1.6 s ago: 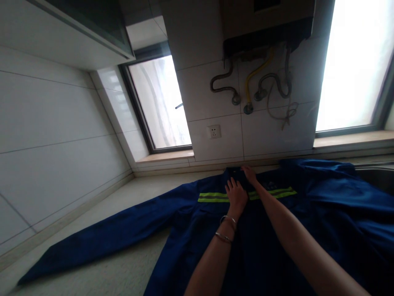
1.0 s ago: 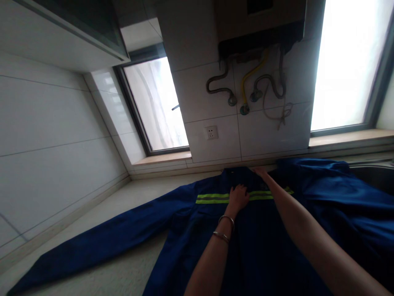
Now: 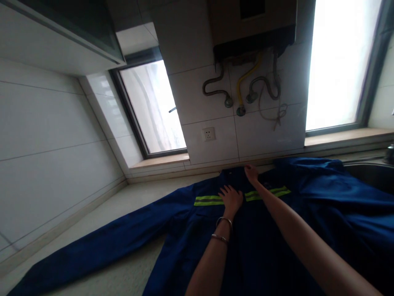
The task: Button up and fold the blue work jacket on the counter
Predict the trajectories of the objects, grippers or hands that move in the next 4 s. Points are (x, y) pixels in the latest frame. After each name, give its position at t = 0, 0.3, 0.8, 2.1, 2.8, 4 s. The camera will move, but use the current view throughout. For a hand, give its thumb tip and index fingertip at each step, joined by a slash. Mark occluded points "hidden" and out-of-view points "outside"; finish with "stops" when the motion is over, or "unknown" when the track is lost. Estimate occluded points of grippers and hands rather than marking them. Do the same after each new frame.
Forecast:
blue work jacket with neon stripes: (241, 235) (241, 234) (241, 236) (242, 238) (248, 245) (246, 258)
left hand: (239, 192)/(229, 186) (242, 195)/(234, 186) (242, 193)/(233, 187) (241, 194)/(232, 188) (241, 196)/(239, 188) (239, 218)/(235, 205)
right hand: (246, 168)/(244, 167) (224, 178)/(222, 177) (231, 172)/(230, 170) unknown

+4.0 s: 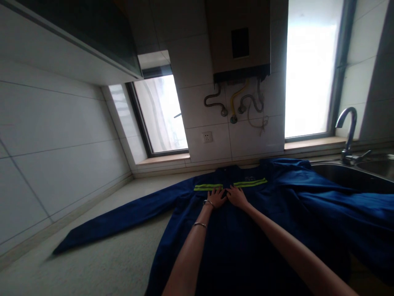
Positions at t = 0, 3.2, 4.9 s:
left hand: (228, 197)/(225, 190) (223, 212)/(230, 200) (174, 197)/(167, 203)
right hand: (228, 193)/(226, 189) (232, 187)/(236, 191) unknown

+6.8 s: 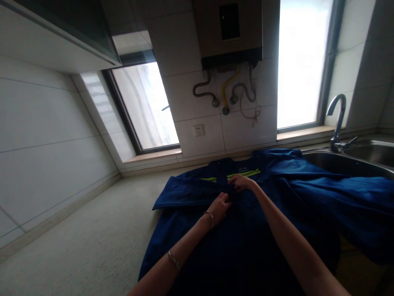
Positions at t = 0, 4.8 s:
left hand: (225, 208)/(232, 206) (204, 186)/(200, 185)

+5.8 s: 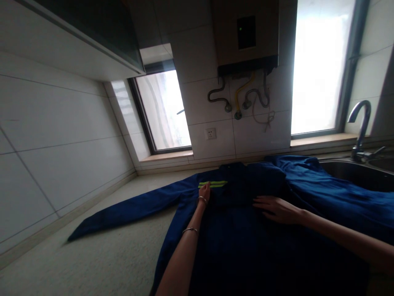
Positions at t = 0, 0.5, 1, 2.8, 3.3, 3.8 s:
left hand: (207, 182)/(211, 185) (211, 186)/(211, 187) (213, 191)/(212, 188) (201, 189)/(198, 185) (188, 196)/(189, 191) (184, 197)/(186, 191)
right hand: (266, 213)/(254, 206) (221, 211)/(220, 206) (224, 205)/(218, 202) (279, 189)/(273, 178) (291, 191)/(283, 191) unknown

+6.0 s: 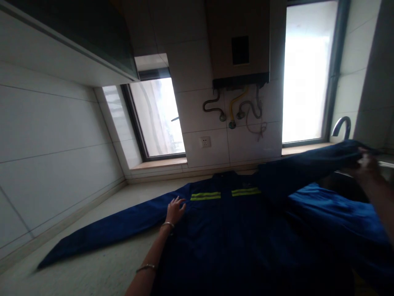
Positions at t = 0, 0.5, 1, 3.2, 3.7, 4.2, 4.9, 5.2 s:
left hand: (185, 204)/(186, 200) (184, 209)/(177, 204) (188, 202)/(191, 202) unknown

